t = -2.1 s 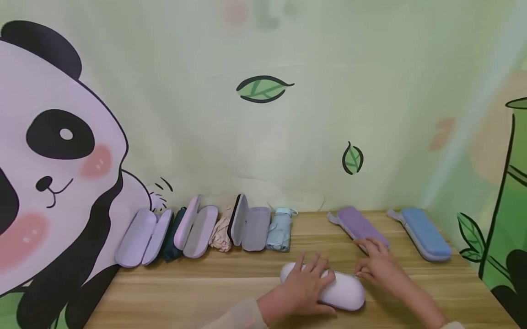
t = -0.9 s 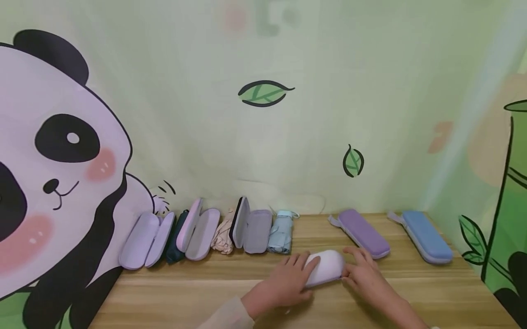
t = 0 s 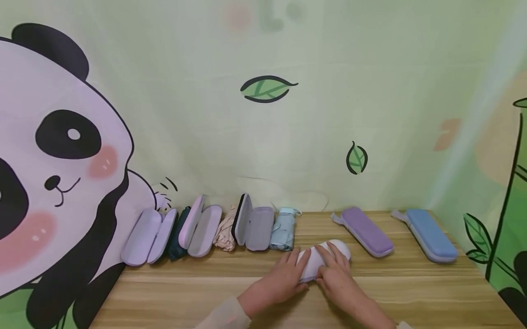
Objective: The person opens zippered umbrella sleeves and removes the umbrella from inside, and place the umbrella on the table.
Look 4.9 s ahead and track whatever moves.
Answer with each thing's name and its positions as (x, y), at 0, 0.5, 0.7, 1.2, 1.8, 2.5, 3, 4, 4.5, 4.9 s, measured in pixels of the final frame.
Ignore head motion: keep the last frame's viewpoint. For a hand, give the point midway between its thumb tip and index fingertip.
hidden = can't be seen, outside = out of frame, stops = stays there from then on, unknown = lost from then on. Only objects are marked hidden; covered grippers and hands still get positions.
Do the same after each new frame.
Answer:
white zippered umbrella case: (319, 262) (319, 262) (320, 262) (318, 269) (323, 294) (325, 288) (323, 270) (317, 273) (320, 269) (320, 269)
blue folded umbrella with black straps: hidden hidden hidden hidden hidden hidden hidden (327, 272) (336, 269) (339, 270)
left hand: (302, 259) (302, 260) (302, 260) (302, 264) (311, 280) (333, 302) (329, 285) (307, 276) (311, 271) (311, 271)
right hand: (311, 272) (311, 273) (312, 273) (323, 245) (330, 244) (331, 248) (332, 249) (319, 249) stops

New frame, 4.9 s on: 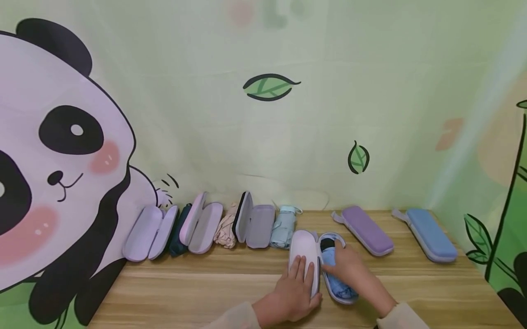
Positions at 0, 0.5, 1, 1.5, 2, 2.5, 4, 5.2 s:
white zippered umbrella case: (320, 268) (320, 268) (322, 268) (321, 266) (324, 269) (323, 265) (303, 230) (310, 229)
blue folded umbrella with black straps: (338, 269) (343, 267) (364, 268) (363, 275) (364, 275) (365, 271) (335, 231) (338, 231)
left hand: (311, 269) (311, 270) (310, 271) (312, 273) (332, 258) (361, 262) (328, 225) (336, 223)
right hand: (322, 246) (329, 240) (348, 243) (347, 250) (362, 234) (361, 226) (355, 234) (356, 234)

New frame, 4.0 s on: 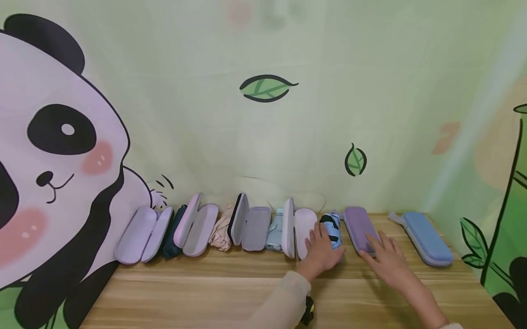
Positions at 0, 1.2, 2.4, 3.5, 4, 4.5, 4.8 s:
purple zippered umbrella case: (361, 231) (363, 232) (365, 261) (353, 284) (322, 298) (315, 301) (313, 304)
left hand: (325, 228) (332, 226) (350, 271) (348, 280) (316, 292) (310, 298) (306, 302)
right hand: (352, 237) (352, 237) (367, 233) (364, 247) (338, 270) (332, 276) (331, 280)

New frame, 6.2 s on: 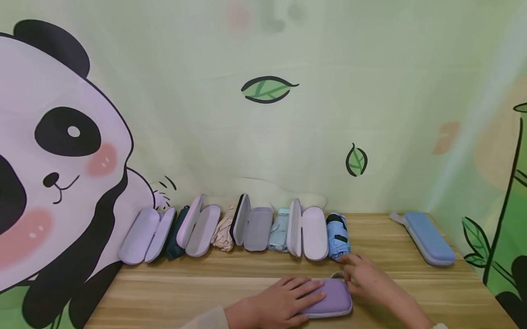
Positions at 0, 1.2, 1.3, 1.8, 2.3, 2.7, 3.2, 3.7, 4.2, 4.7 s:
right hand: (339, 275) (342, 282) (341, 281) (340, 280) (338, 278) (338, 278) (331, 285) (328, 283) stops

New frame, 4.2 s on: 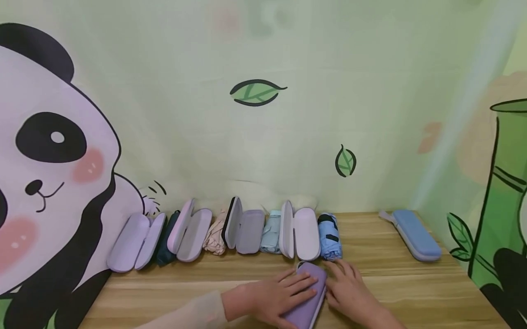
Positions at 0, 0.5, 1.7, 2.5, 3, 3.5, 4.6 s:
purple zippered umbrella case: (303, 298) (305, 298) (300, 299) (294, 296) (291, 292) stops
left hand: (300, 296) (303, 296) (306, 293) (298, 285) (289, 283) (290, 278) (284, 284)
right hand: (321, 283) (319, 282) (316, 295) (317, 303) (319, 289) (317, 302) (321, 278)

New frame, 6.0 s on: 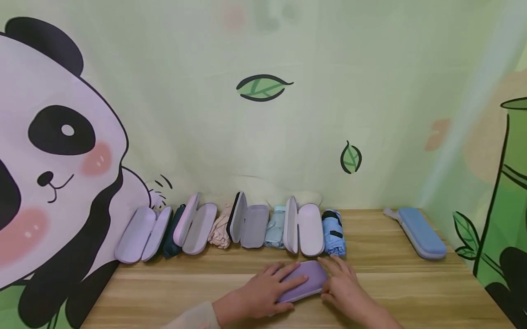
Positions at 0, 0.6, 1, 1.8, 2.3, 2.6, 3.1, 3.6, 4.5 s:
purple zippered umbrella case: (293, 284) (292, 285) (292, 284) (295, 285) (293, 285) (295, 284) (296, 284) (301, 295) (305, 293)
left hand: (296, 281) (295, 278) (288, 273) (285, 275) (284, 274) (288, 274) (291, 274) (294, 284) (316, 305)
right hand: (315, 289) (308, 289) (299, 291) (288, 297) (290, 293) (307, 269) (327, 255) (330, 256) (317, 255)

